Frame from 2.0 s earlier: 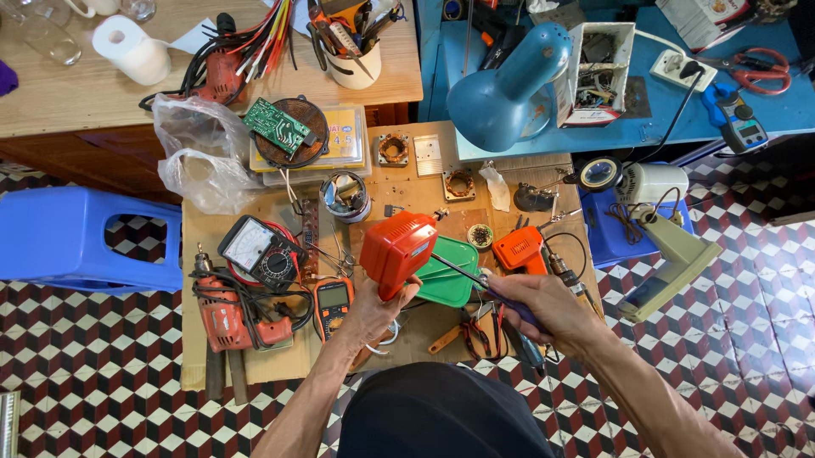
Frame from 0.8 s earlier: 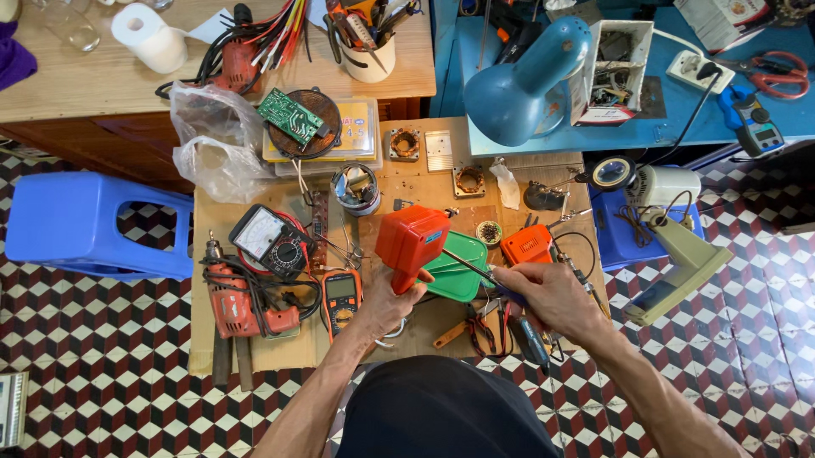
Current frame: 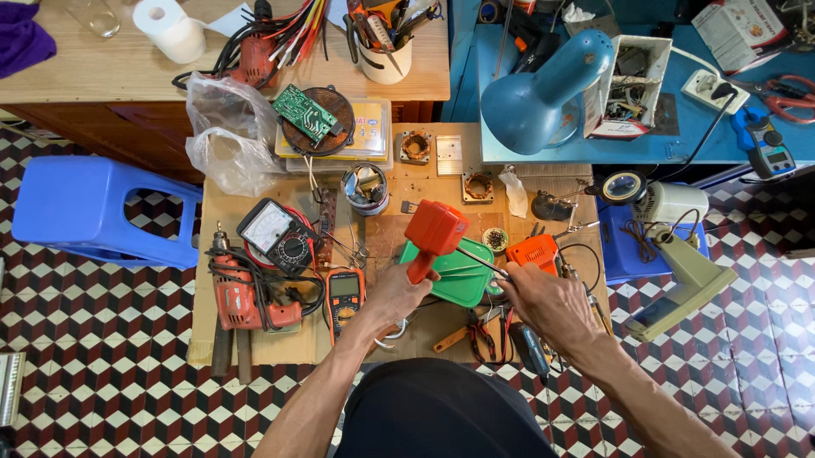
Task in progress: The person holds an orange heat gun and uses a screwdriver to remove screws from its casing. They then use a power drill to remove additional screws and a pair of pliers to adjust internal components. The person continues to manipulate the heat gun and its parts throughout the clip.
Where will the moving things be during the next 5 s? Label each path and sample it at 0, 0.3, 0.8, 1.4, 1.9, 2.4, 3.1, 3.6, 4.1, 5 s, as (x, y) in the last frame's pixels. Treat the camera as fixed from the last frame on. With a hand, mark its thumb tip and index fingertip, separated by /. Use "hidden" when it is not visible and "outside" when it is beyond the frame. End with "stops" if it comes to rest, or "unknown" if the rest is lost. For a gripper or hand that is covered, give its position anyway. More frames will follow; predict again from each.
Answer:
orange heat gun: (433, 235) (439, 239) (433, 238) (429, 243) (427, 249) (428, 243) (483, 247) (488, 222) (485, 225) (516, 244)
purple-handled screwdriver: (503, 275) (499, 278) (499, 275) (496, 280) (495, 283) (539, 298) (534, 283) (530, 271) stops
left hand: (427, 284)/(433, 283) (429, 287)/(434, 288) (425, 286)/(431, 282) (425, 288)/(429, 285) (426, 293)/(429, 290) (411, 275)/(402, 266) (440, 269)/(440, 252) (446, 249)/(450, 248) (451, 257)/(456, 262) (511, 296)/(491, 272)
right hand: (501, 290)/(513, 288) (506, 280)/(506, 298) (494, 280)/(496, 283) (490, 283)/(490, 289) (487, 285)/(493, 304) (532, 305)/(536, 315) (501, 235)/(483, 240) (510, 215)/(492, 210) (503, 213)/(484, 215) (517, 258)/(487, 247)

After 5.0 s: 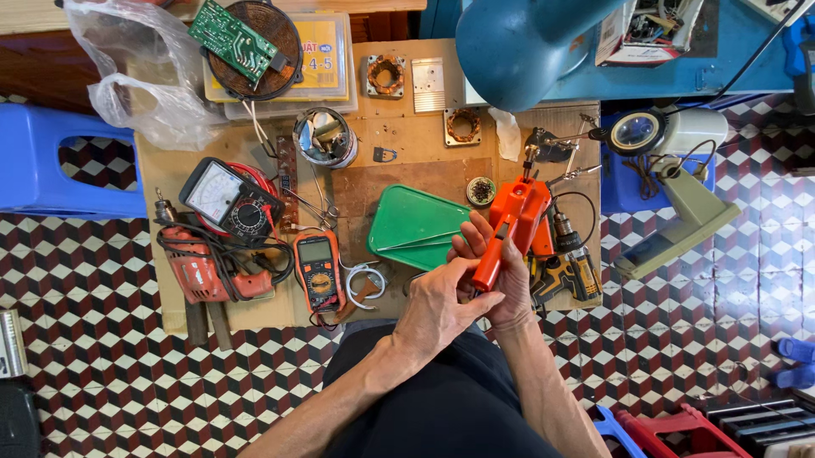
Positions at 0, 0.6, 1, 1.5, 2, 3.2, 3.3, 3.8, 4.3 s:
orange heat gun: (512, 225) (519, 239) (528, 242) (538, 264) (510, 323) (370, 231) (369, 224) (324, 204) (351, 206)
left hand: (501, 299)/(479, 265) (503, 304)/(479, 292) (477, 302)/(480, 295) (452, 270)/(459, 257) (444, 227)/(458, 209) (367, 264)/(374, 232) (386, 266)/(378, 227) (355, 213)/(358, 205) (378, 215)/(387, 209)
right hand: (512, 240)/(478, 217) (521, 250)/(487, 226) (493, 259)/(489, 228) (491, 275)/(490, 254) (498, 309)/(502, 276) (393, 268)/(409, 220) (381, 256)/(407, 211) (478, 324)/(476, 318) (465, 319)/(483, 315)

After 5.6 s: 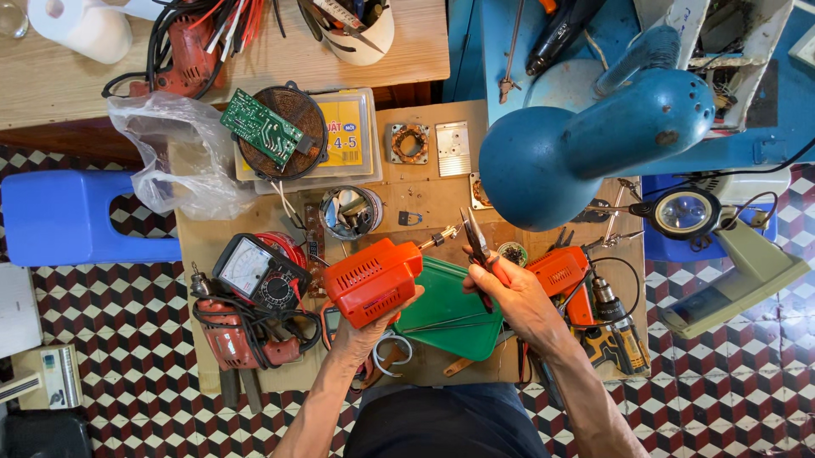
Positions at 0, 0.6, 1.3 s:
orange heat gun: (374, 281) (382, 281) (395, 292)
left hand: (406, 308)/(409, 290) (409, 312)/(411, 292) (421, 304)/(412, 260)
right hand: (478, 271)/(468, 252) (480, 267)/(479, 263) (492, 276)/(495, 290)

